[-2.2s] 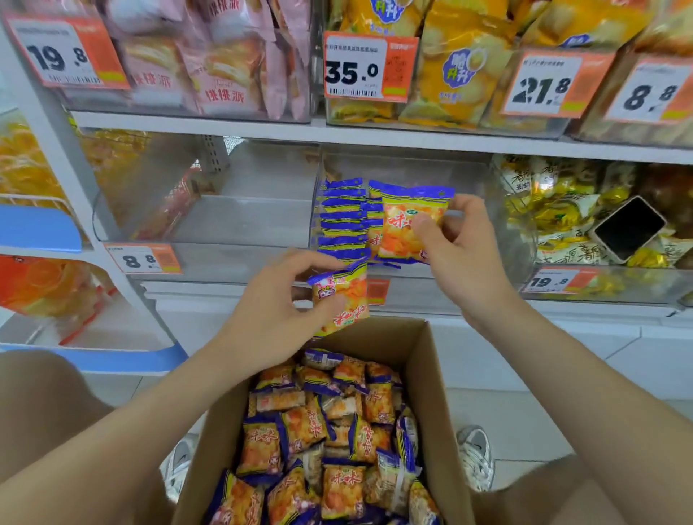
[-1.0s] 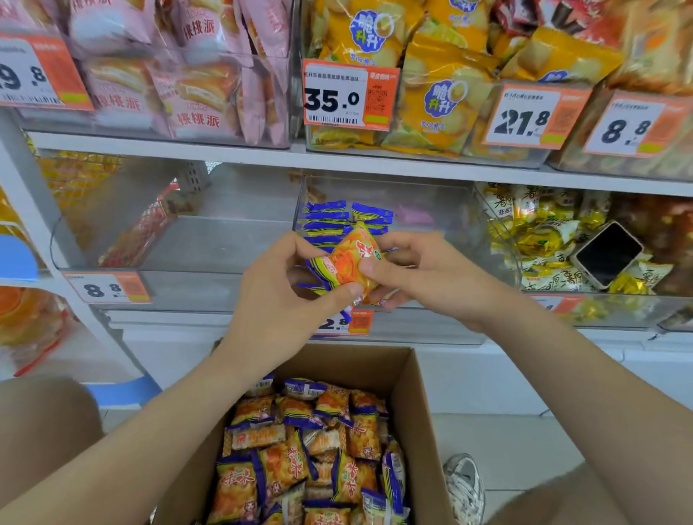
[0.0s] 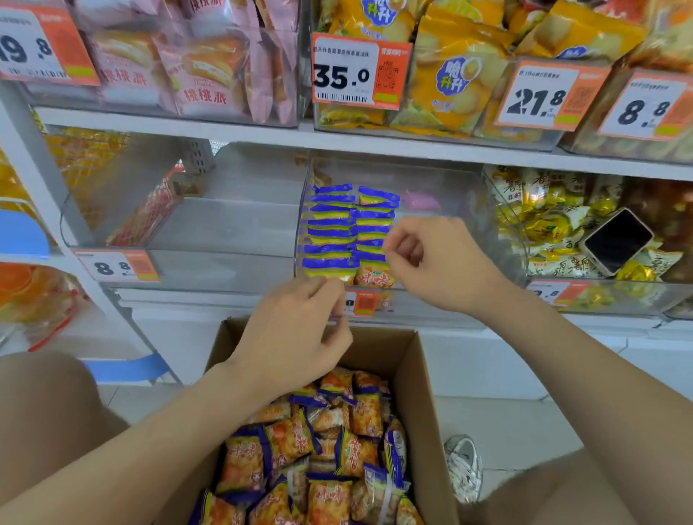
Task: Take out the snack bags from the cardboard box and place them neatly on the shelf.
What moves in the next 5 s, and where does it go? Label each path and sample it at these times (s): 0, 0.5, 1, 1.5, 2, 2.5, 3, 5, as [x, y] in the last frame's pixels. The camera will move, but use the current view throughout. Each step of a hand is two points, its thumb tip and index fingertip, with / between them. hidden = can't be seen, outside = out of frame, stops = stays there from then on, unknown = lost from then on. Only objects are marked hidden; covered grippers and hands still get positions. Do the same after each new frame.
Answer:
orange and blue snack bag: [394, 449] [394, 449] [358, 434] [365, 365] [411, 243] [381, 278] [371, 284] [388, 293]
orange and blue snack bag: [290, 436] [306, 418] [320, 402] [333, 387] [327, 308] [336, 320] [344, 309] [412, 210]
left hand: [342, 319]/[336, 316] [288, 442]/[321, 403] [275, 453]/[307, 413] [340, 420]/[334, 370] [346, 332]/[339, 284] [334, 342]/[345, 299] [348, 331]/[355, 283] [392, 277]/[383, 268]
right hand: [388, 258]/[388, 257] [400, 431]/[384, 426] [366, 415]/[354, 410] [360, 352]/[372, 348] [416, 253]/[439, 226] [390, 268]/[384, 264] [380, 274]/[372, 276] [427, 232]/[411, 237]

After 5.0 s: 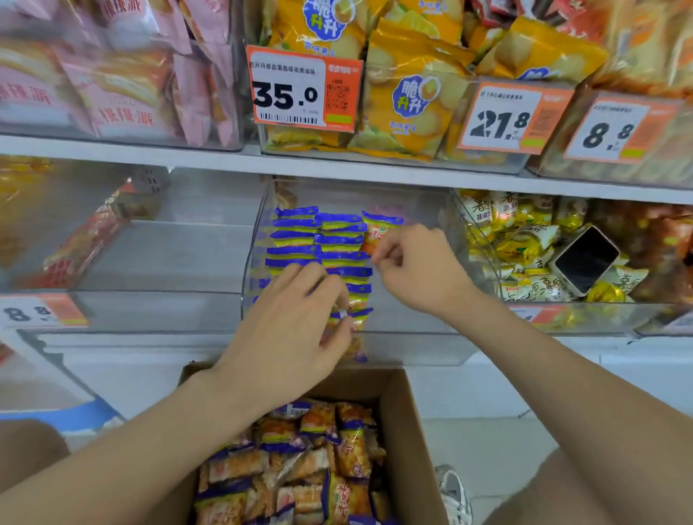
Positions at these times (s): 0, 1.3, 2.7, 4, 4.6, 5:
orange and blue snack bag: hidden [336, 461] [411, 250] hidden [385, 236] [385, 236]
orange and blue snack bag: hidden outside [340, 314] [360, 298] [404, 261] [380, 260]
left hand: [353, 319]/[344, 308] outside [329, 290]/[331, 282] [364, 318]/[346, 239] [361, 296]/[355, 258] [353, 298]/[349, 274]
right hand: [393, 262]/[376, 268] [344, 439]/[323, 408] [416, 238]/[422, 253] [356, 262]/[352, 251] [403, 259]/[428, 268] [368, 267]/[387, 249]

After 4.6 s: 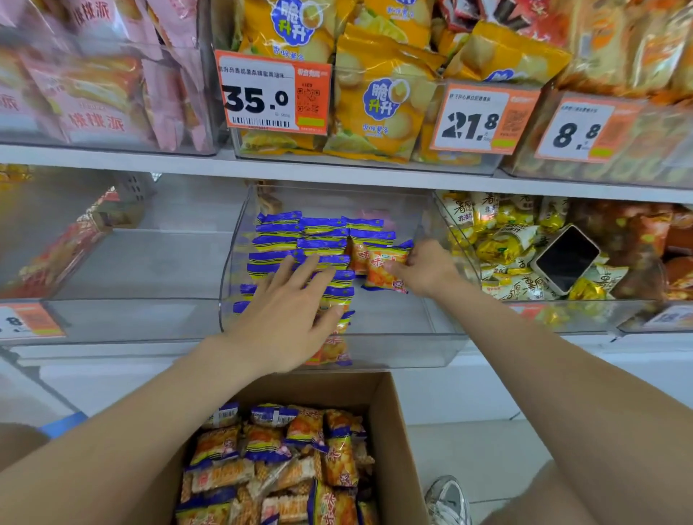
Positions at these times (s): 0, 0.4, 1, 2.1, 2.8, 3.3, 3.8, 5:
orange and blue snack bag: [387, 265] [364, 265] stops
orange and blue snack bag: [340, 460] [340, 460] [340, 460] [339, 470] [345, 423] [370, 305] [398, 277] hidden
orange and blue snack bag: [274, 415] [274, 415] hidden [272, 427] [299, 431] [306, 362] [311, 311] [341, 299]
left hand: [341, 301]/[335, 263] [333, 304]/[331, 279] [321, 348]/[313, 347] [241, 445]/[266, 412] [281, 410]/[302, 405] [321, 391]/[307, 314] [309, 336]/[291, 304] [343, 314]/[323, 265]
right hand: [386, 263]/[410, 272] [352, 272]/[372, 253] [353, 299]/[336, 301] [351, 456]/[339, 433] [348, 375]/[345, 359] [381, 260]/[379, 263] [391, 273]/[415, 256] [342, 302]/[332, 279]

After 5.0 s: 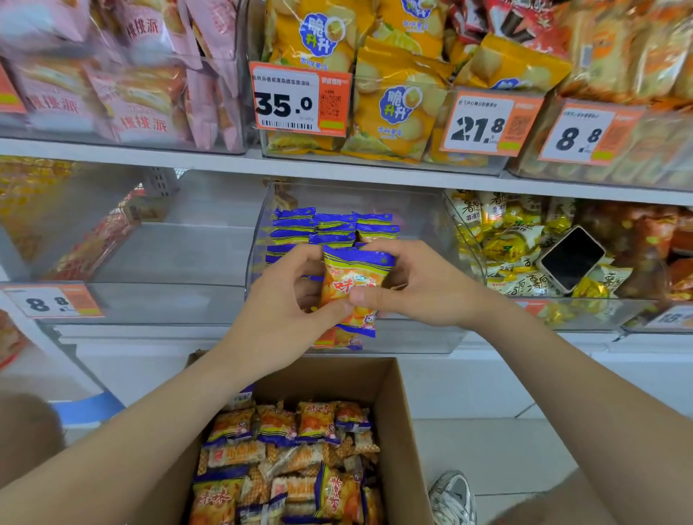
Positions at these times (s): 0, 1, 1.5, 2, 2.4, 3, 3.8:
orange and blue snack bag: [353, 288] [380, 287] stops
orange and blue snack bag: [338, 495] [338, 495] [338, 495] [338, 495] [337, 497] [339, 445] [409, 267]
orange and blue snack bag: [317, 421] [317, 421] [317, 421] [314, 436] [311, 446] [299, 433] [320, 291]
left hand: [355, 300]/[338, 257] [333, 318]/[328, 305] [337, 375]/[331, 378] [303, 454]/[325, 411] [295, 454]/[308, 421] [300, 453]/[307, 407] [333, 303]/[309, 254]
right hand: [355, 290]/[346, 269] [385, 287]/[397, 251] [369, 344]/[355, 352] [361, 473]/[361, 479] [347, 501]/[340, 456] [339, 428]/[346, 422] [407, 256]/[424, 257]

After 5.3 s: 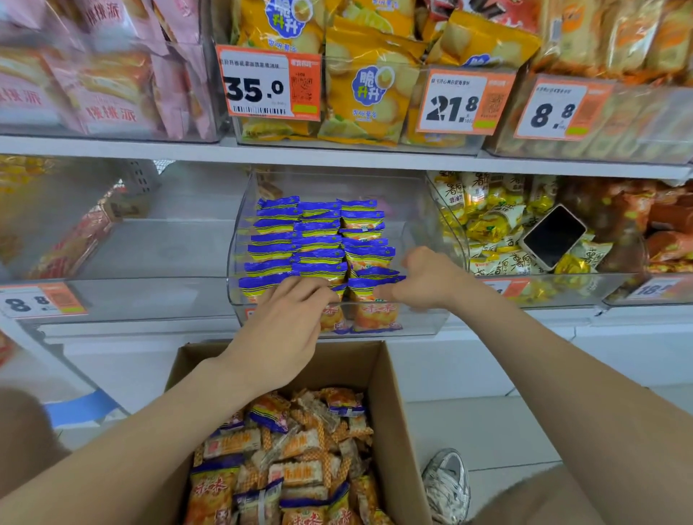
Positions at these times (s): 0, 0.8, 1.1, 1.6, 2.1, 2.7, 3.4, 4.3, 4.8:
orange and blue snack bag: outside outside outside [341, 421] [352, 361] [376, 290] [399, 268] [383, 216] [388, 218]
orange and blue snack bag: outside outside outside outside [325, 428] [318, 305] [328, 292] [353, 254] [347, 244]
left hand: [317, 315]/[337, 296] [310, 448]/[312, 446] outside outside [333, 408]/[340, 382] [321, 323]/[326, 286] [344, 307]/[335, 268] [360, 268]/[353, 231] [363, 268]/[337, 219]
right hand: [378, 289]/[401, 285] [356, 448]/[365, 462] outside [360, 425]/[353, 413] [351, 357]/[351, 338] [393, 278]/[372, 285] [380, 272]/[407, 245] [400, 210]/[393, 196] [385, 190]/[388, 213]

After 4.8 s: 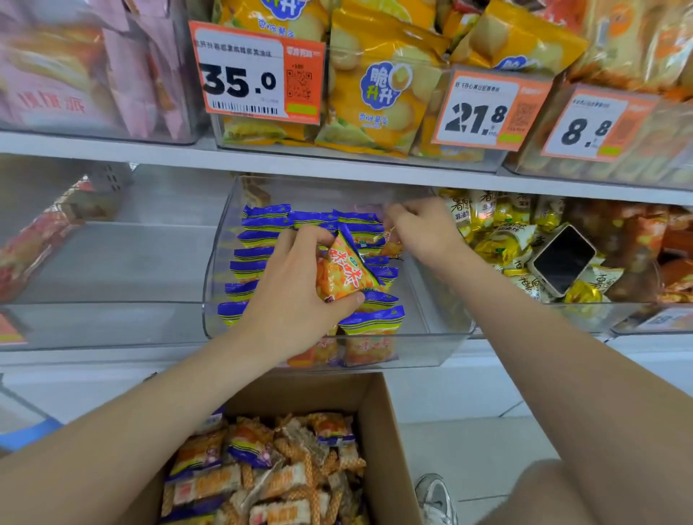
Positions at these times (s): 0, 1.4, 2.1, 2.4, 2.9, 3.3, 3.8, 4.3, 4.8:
orange and blue snack bag: [345, 268] [396, 251] [400, 251] [400, 251] [400, 251] [400, 251] [400, 251] hidden hidden
orange and blue snack bag: outside outside outside outside outside [309, 502] [363, 451] [434, 251] [404, 249]
orange and blue snack bag: [250, 443] [250, 443] [250, 443] [250, 443] [259, 469] [262, 474] [297, 427] [329, 306] [359, 293]
left hand: [364, 298]/[335, 239] [359, 309]/[351, 285] [265, 494]/[269, 476] [226, 479]/[263, 424] [238, 477]/[256, 459] [258, 506]/[252, 444] [322, 483]/[302, 396] [348, 327]/[329, 267] [366, 308]/[356, 262]
right hand: [388, 205]/[391, 231] [424, 239]/[410, 221] [336, 513]/[327, 523] outside outside/[292, 501] [304, 479]/[309, 438] [345, 397]/[354, 377] [437, 247]/[446, 228] [425, 249]/[412, 241]

